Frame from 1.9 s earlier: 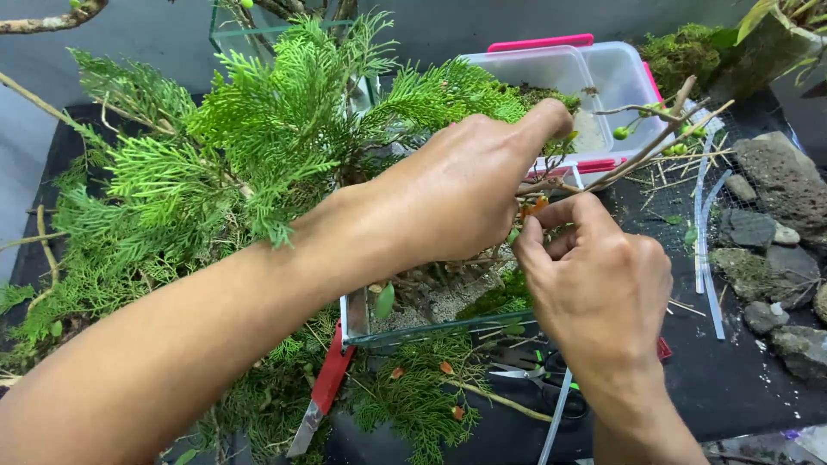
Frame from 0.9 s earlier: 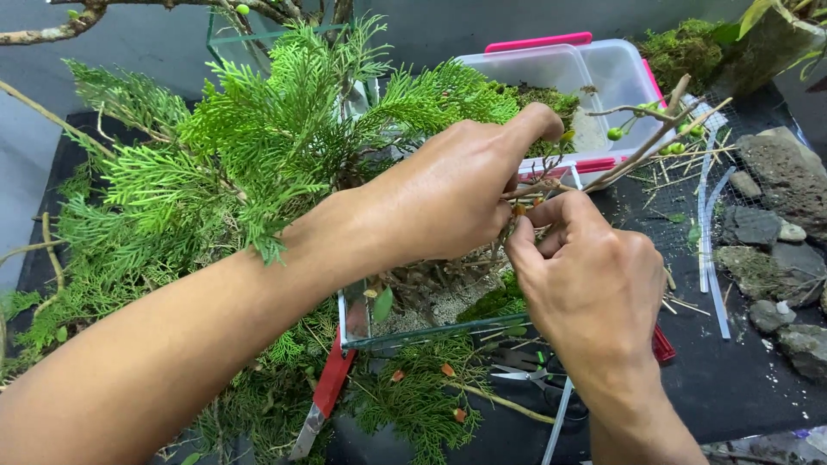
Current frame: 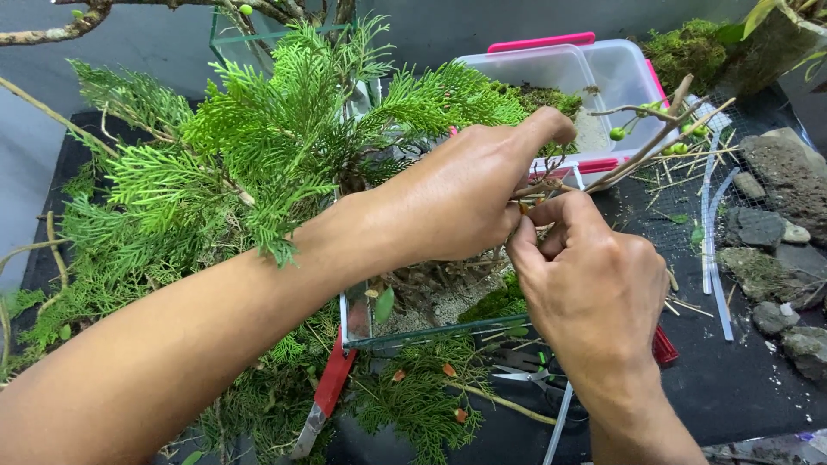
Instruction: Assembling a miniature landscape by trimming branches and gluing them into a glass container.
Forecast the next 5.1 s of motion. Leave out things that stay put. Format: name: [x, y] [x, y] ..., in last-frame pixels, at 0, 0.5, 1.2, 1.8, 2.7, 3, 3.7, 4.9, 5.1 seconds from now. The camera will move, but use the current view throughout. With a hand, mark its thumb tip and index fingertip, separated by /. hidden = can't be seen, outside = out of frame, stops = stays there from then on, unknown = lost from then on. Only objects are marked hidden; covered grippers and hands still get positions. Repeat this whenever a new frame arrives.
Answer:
left hand: [512, 214]/[565, 141] [513, 212]/[567, 136] [515, 207]/[567, 135] [516, 215]/[570, 130] [510, 218]/[572, 138] [509, 215]/[573, 136] [505, 215]/[569, 138] [328, 434]/[287, 440] [301, 426]/[298, 438]
right hand: [524, 221]/[541, 224] [524, 222]/[540, 222] [525, 228]/[537, 223] [520, 230]/[534, 221] [540, 249]/[554, 232] [537, 248]/[549, 236] [538, 255]/[559, 238] [670, 238]/[680, 231] [666, 239]/[670, 233]

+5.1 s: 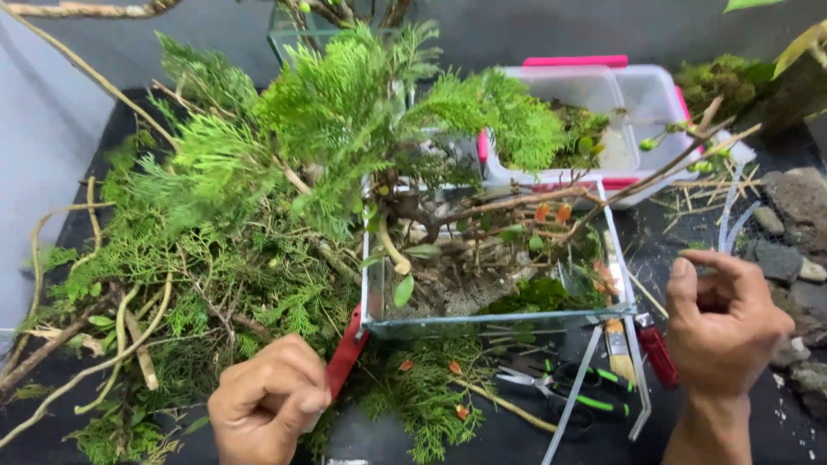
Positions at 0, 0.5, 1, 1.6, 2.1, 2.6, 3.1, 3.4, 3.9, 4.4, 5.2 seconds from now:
small black-handled scissors: [548, 387] [548, 387] [548, 387] [548, 387] [548, 387] [548, 387] [548, 387] [548, 387] [525, 371] [533, 379] [507, 388]
small orange flower bud: [455, 367] [455, 367] [455, 367] [454, 365] [452, 375] [450, 389] [458, 385] [436, 385] [435, 380] [435, 382] [455, 409]
left hand: [325, 392]/[319, 405] [385, 394]/[387, 374] [427, 397]/[426, 382] [425, 399]/[426, 383] [459, 417]/[467, 388] [458, 398]/[458, 375] [462, 395]/[456, 374] [444, 392]/[443, 379] [441, 388]/[441, 376] [439, 387]/[442, 380] [457, 417]/[461, 405]
right hand: [685, 260]/[690, 255] [670, 295]/[674, 298] [480, 401]/[487, 382] [462, 372]/[478, 376] [481, 407]/[484, 393] [476, 395]/[475, 382] [473, 394]/[477, 390] [556, 375]/[563, 382] [535, 389]/[542, 362] [521, 386]/[518, 370] [524, 377]/[487, 371]

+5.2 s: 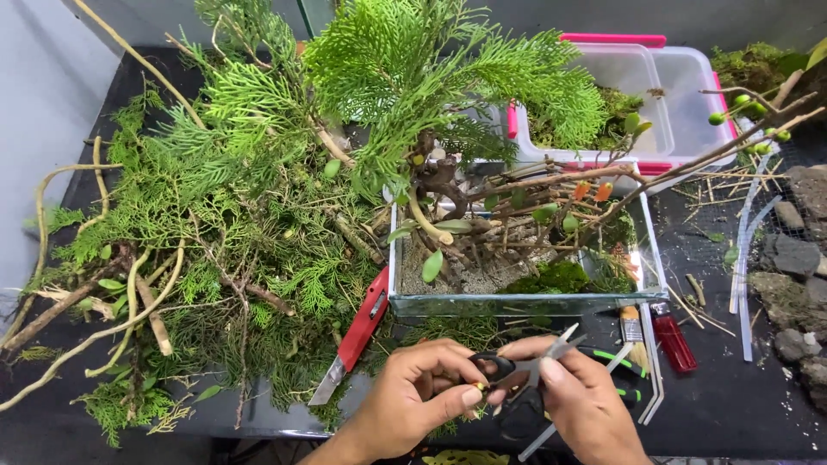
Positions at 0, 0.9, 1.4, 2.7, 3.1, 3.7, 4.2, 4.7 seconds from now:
small black-handled scissors: [527, 368] [525, 404] [505, 392] [547, 388] [546, 383] [512, 396] [489, 408] [482, 393]
small orange flower bud: [479, 385] [453, 357] [456, 362] [462, 362] [469, 372] [454, 361] [489, 416] [480, 411]
left hand: [477, 393]/[480, 383] [454, 360]/[455, 357] [457, 368]/[451, 362] [464, 368]/[462, 363] [468, 377]/[467, 374] [455, 366]/[459, 358] [494, 419]/[490, 414] [484, 412]/[481, 409]
right hand: [543, 358]/[504, 350] [516, 418]/[510, 370] [501, 422]/[492, 370] [535, 422]/[522, 364] [533, 414]/[521, 355] [521, 409]/[501, 368] [490, 422]/[482, 405] [622, 378]/[616, 354]

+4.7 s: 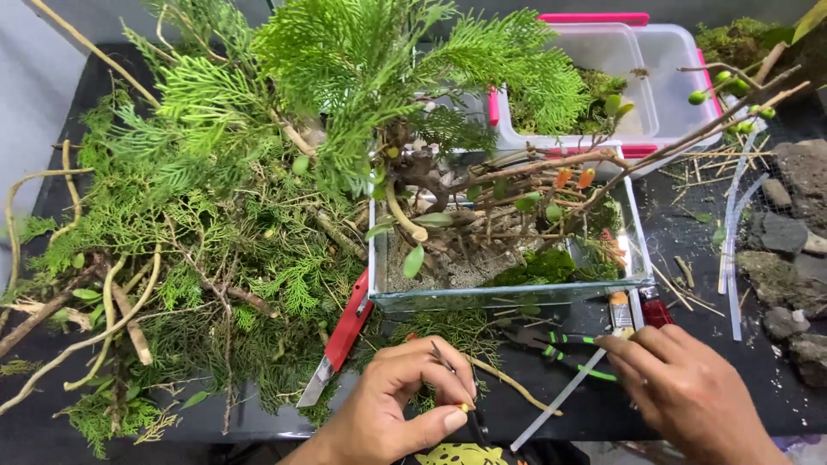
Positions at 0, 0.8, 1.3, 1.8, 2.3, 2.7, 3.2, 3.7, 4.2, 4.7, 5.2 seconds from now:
small black-handled scissors: [459, 394] [479, 398] hidden hidden hidden hidden hidden hidden hidden hidden hidden
translucent hot glue stick: [563, 394] [630, 385] [530, 369] [534, 399] [509, 363] [508, 354] [504, 373] [515, 386] [492, 387] [504, 373] [488, 362]
small orange flower bud: [464, 408] [489, 420] [493, 453] [489, 447] [486, 441] [484, 428] hidden hidden hidden hidden [462, 432]
left hand: [467, 409]/[465, 405] [493, 422]/[490, 415] [493, 454]/[492, 446] outside/[485, 456] [488, 447]/[486, 433] [487, 430]/[483, 423] [455, 440]/[457, 427] [464, 437]/[460, 437] [452, 457]/[462, 450] [464, 448]/[468, 438] [464, 435]/[464, 425]
right hand: [611, 363]/[604, 340] [686, 398]/[655, 345] [521, 385]/[508, 354] [615, 363]/[637, 345] [716, 367]/[708, 354] [588, 420]/[573, 397] outside/[407, 433] [452, 454]/[400, 421] [639, 362]/[630, 337] [681, 320]/[700, 305] [648, 326]/[676, 321]

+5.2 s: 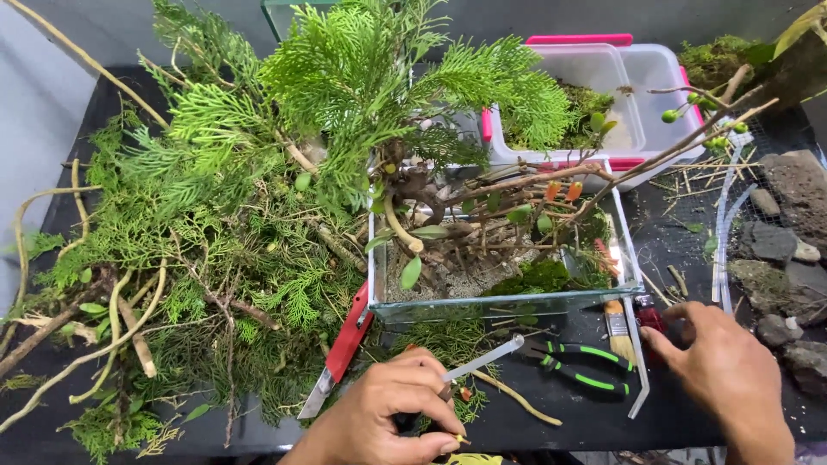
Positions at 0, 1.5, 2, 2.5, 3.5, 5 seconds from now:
small black-handled scissors: hidden [459, 402] [471, 429] [473, 427] hidden [460, 414]
translucent hot glue stick: [478, 363] [463, 350] [482, 372] [481, 369] [481, 369] [470, 358]
red lighter: [651, 325] [542, 371] [535, 368] [547, 361] [542, 361] [521, 349]
small orange flower bud: [459, 438] [470, 446] hidden hidden hidden outside
left hand: [461, 441]/[461, 432] [475, 448]/[467, 441] outside outside outside outside/[463, 464]
right hand: [644, 335]/[671, 330] [537, 324]/[522, 378] [540, 325]/[510, 352] [543, 324]/[528, 376] [539, 323]/[533, 370] [530, 339]/[526, 353]

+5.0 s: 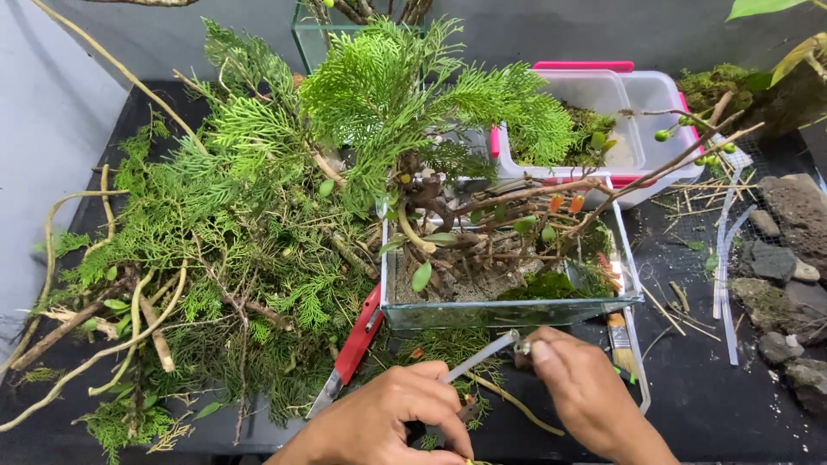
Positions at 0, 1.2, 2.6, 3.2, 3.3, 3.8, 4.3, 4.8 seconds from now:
small black-handled scissors: [465, 411] [439, 355] [439, 340] [441, 343] [443, 343] [446, 347] [441, 349] [434, 354]
translucent hot glue stick: [476, 358] [541, 382] [528, 384] [534, 378] [534, 379] [535, 377] [597, 395] [656, 345]
red lighter: [525, 354] [511, 387] stops
small orange flower bud: [468, 461] [468, 393] [468, 376] [470, 382] [471, 383] [475, 388] [469, 387] [467, 399]
left hand: [471, 464]/[468, 458] [469, 397]/[466, 391] [468, 376]/[463, 371] [469, 384]/[463, 378] [471, 384]/[464, 380] [473, 388]/[468, 383] [470, 391]/[467, 381] [464, 399]/[462, 389]
right hand: [533, 346]/[529, 361] [545, 392]/[530, 382] [517, 390]/[509, 374] [518, 385]/[516, 366] [519, 386]/[516, 366] [521, 390]/[512, 370] [595, 370]/[589, 359] [675, 295]/[674, 310]

